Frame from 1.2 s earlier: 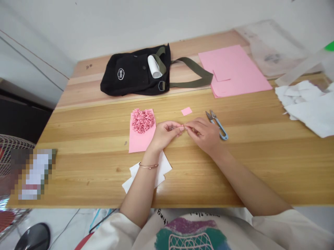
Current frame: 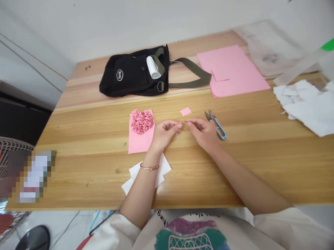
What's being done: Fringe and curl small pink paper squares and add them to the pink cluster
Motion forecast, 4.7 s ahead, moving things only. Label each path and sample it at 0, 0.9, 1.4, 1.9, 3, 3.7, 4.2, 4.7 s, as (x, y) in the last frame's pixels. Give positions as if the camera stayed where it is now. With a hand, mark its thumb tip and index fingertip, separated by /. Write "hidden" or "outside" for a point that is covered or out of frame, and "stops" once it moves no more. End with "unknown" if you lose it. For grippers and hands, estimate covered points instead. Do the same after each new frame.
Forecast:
small curled pink paper piece: (186, 122) (184, 123) (183, 123) (184, 122) (184, 123) (189, 121) (143, 124) (141, 126)
left hand: (184, 125)/(180, 126) (184, 125)/(182, 126) (185, 125)/(184, 128) (184, 125)/(183, 129) (185, 125)/(184, 131) (182, 125)/(186, 129) (61, 131)/(64, 123) (104, 150)/(109, 146)
right hand: (188, 124)/(184, 123) (186, 126)/(180, 126) (186, 125)/(180, 123) (188, 124)/(184, 121) (187, 124)/(183, 123) (189, 121)/(187, 120) (144, 126)/(144, 125) (144, 130)/(142, 128)

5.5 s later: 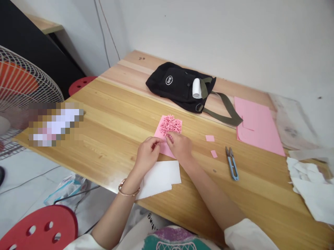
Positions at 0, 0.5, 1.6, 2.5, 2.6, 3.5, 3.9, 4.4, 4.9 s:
left hand: (158, 144)/(164, 142) (157, 143)/(162, 142) (163, 153)/(164, 149) (185, 162)/(183, 155) (193, 169)/(192, 161) (217, 168)/(218, 156) (216, 162)/(215, 156) (212, 164)/(216, 157) (225, 161)/(216, 158)
right hand: (168, 137)/(167, 136) (170, 134)/(169, 131) (200, 158)/(195, 158) (216, 153)/(215, 151) (216, 153)/(214, 152) (231, 167)/(230, 162) (229, 168)/(229, 162) (229, 167)/(229, 162) (228, 162)/(230, 162)

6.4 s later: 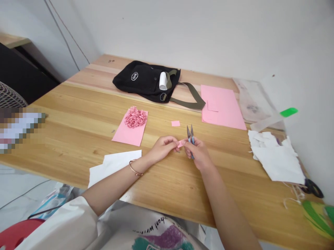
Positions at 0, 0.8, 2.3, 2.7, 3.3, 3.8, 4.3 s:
small pink paper square: (182, 143) (172, 133) (178, 120) (178, 121) (178, 120) (182, 124) (182, 124)
blue thread snips: (191, 140) (183, 139) (186, 129) (186, 129) (190, 125) stops
left hand: (181, 143)/(180, 149) (172, 131)/(171, 136) (177, 119)/(176, 123) (177, 119)/(178, 123) (178, 118)/(177, 122) (182, 121)/(179, 123) (183, 121)/(179, 124)
right hand: (181, 140)/(184, 143) (185, 136)/(179, 142) (183, 122)/(181, 129) (184, 121)/(181, 130) (190, 117)/(185, 125) (183, 124)/(186, 127) (182, 125)/(184, 127)

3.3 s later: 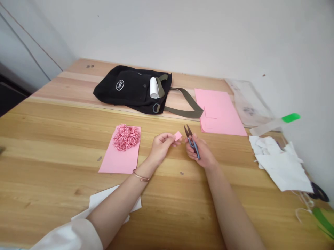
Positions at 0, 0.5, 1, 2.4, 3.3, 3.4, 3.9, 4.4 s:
small pink paper square: (177, 136) (182, 140) (182, 141) (177, 138) stops
blue thread snips: (192, 142) (192, 142) (190, 143) (186, 147) stops
left hand: (177, 136)/(177, 141) (183, 140)/(179, 142) (183, 140)/(179, 142) (177, 137)/(177, 142) stops
right hand: (191, 134)/(186, 142) (184, 143)/(187, 144) (182, 144)/(185, 145) (182, 143)/(176, 145) stops

